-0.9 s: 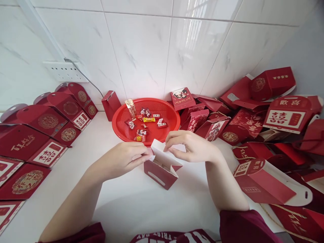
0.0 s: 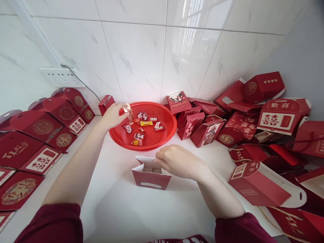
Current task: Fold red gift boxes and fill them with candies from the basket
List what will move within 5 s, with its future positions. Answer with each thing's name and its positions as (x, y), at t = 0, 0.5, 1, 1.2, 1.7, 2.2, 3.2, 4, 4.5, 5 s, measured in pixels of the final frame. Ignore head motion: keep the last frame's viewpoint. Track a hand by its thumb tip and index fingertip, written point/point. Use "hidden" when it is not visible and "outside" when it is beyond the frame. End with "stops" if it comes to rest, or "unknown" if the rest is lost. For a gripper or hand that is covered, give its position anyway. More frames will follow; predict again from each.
red gift box with handle slot: (151, 175) (151, 173) (149, 179) (149, 179) (149, 179) (149, 179) (153, 175) (155, 173) (156, 181) (150, 158)
gold snack packet: (128, 112) (133, 105) (159, 123) (160, 133) (158, 154) (161, 158) (169, 157) (151, 171) stops
left hand: (131, 116)/(130, 109) (133, 107)/(134, 102) (142, 130)/(150, 105) (136, 143)/(147, 109) (152, 157)/(165, 136) (150, 148)/(157, 150) (147, 180)/(153, 173) (143, 179)/(149, 185) (149, 170)/(156, 177) (136, 159)/(142, 166)
right hand: (158, 159)/(166, 167) (156, 162)/(160, 159) (163, 147)/(153, 135) (174, 147)/(160, 147) (164, 156)/(163, 143) (160, 148)/(161, 149) (170, 157)/(167, 145) (164, 145)/(161, 148) (152, 128)/(152, 130) (142, 131)/(139, 133)

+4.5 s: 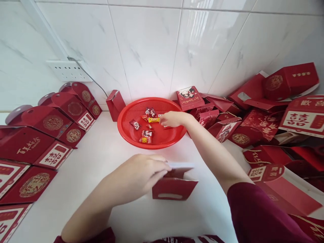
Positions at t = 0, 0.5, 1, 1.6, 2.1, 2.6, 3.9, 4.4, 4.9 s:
red gift box with handle slot: (174, 184) (164, 157) (168, 153) (167, 162) (168, 165) (161, 161) (163, 162) stops
gold snack packet: (167, 172) (167, 172) hidden hidden hidden hidden hidden (164, 133) (164, 133)
red snack packet with yellow label: (146, 137) (146, 137) (146, 137) (146, 137) (146, 137) (146, 137) hidden (174, 116) (178, 126)
left hand: (165, 171)/(172, 179) (149, 157)/(155, 165) (161, 156)/(165, 164) (152, 151)/(158, 158) (153, 152)/(158, 159) (145, 153)/(150, 160) (149, 154)/(154, 161) stops
right hand: (162, 125)/(161, 127) (152, 127)/(148, 129) (178, 152)/(184, 162) (164, 154)/(160, 159) (170, 161)/(161, 160) unknown

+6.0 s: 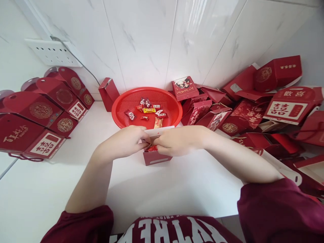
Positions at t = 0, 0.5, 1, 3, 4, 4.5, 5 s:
red gift box with handle slot: (157, 154) (160, 155) (159, 154) (165, 151) (156, 148) (158, 148) (161, 157)
dark red candy packet: (130, 115) (130, 115) (130, 115) (221, 146) (157, 151) (157, 151) hidden
small red wrapped candy: (145, 118) (145, 118) (145, 118) (145, 118) (145, 118) (157, 91) hidden
left hand: (148, 143)/(148, 150) (147, 144)/(146, 153) (147, 144)/(148, 150) (157, 162)/(157, 155) (146, 152)/(153, 145) (148, 152)/(151, 148) (150, 154)/(150, 122)

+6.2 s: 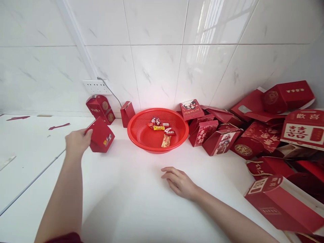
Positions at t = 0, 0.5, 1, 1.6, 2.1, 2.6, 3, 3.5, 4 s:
red gift box with handle slot: (101, 136) (115, 118) (123, 114) (128, 108) (128, 108) (128, 108) (128, 108) (128, 108) hidden
red gift box with couple picture: (191, 109) (191, 109) (191, 109) (191, 109) (191, 105) (187, 138) (175, 162) (173, 173) (173, 175)
left hand: (91, 132)/(90, 134) (111, 113)/(110, 114) (122, 109)/(119, 112) (148, 116)/(149, 112) (169, 184)/(178, 171) (160, 142)/(161, 136) (164, 154)/(170, 147) (165, 169)/(165, 167) (169, 166)/(162, 173)
right hand: (170, 181)/(163, 179) (170, 178)/(163, 179) (170, 176)/(162, 177) (199, 137)/(192, 132) (196, 113)/(192, 114) (208, 132)/(206, 132) (182, 149)/(177, 150) (180, 170)/(174, 163) (175, 168)/(177, 170)

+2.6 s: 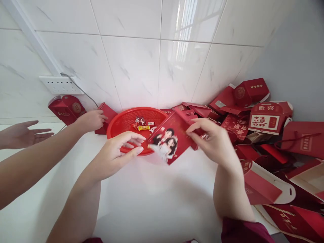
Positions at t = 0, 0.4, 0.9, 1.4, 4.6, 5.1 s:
red gift box with couple picture: (171, 140) (160, 167) (159, 180) (160, 182) (146, 172) (146, 171)
left hand: (142, 148)/(144, 141) (149, 159)/(155, 151) (151, 176)/(151, 174) (155, 172)/(148, 180) (139, 162)/(132, 167) (141, 161)/(139, 168)
right hand: (191, 131)/(189, 132) (167, 151)/(162, 153) (167, 174)/(160, 168) (162, 172)/(164, 174) unknown

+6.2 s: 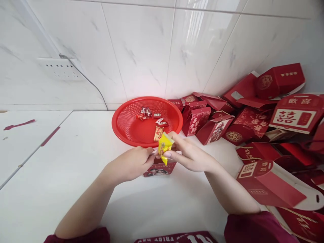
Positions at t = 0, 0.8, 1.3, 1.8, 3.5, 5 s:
gold snack packet: (158, 133) (158, 133) (158, 133) (158, 133) (181, 144) (174, 195)
red gift box with couple picture: (159, 168) (162, 166) (160, 166) (160, 172) hidden (151, 176)
yellow wrapped candy: (165, 147) (162, 170) (159, 171) hidden hidden hidden
left hand: (157, 155)/(155, 165) (162, 175)/(158, 169) (159, 177)/(152, 172) (159, 159)/(150, 172) unknown
right hand: (166, 150)/(166, 146) (166, 174)/(167, 170) (165, 172)/(169, 174) (174, 145)/(172, 151) (169, 150)/(167, 149) (173, 174)/(172, 179)

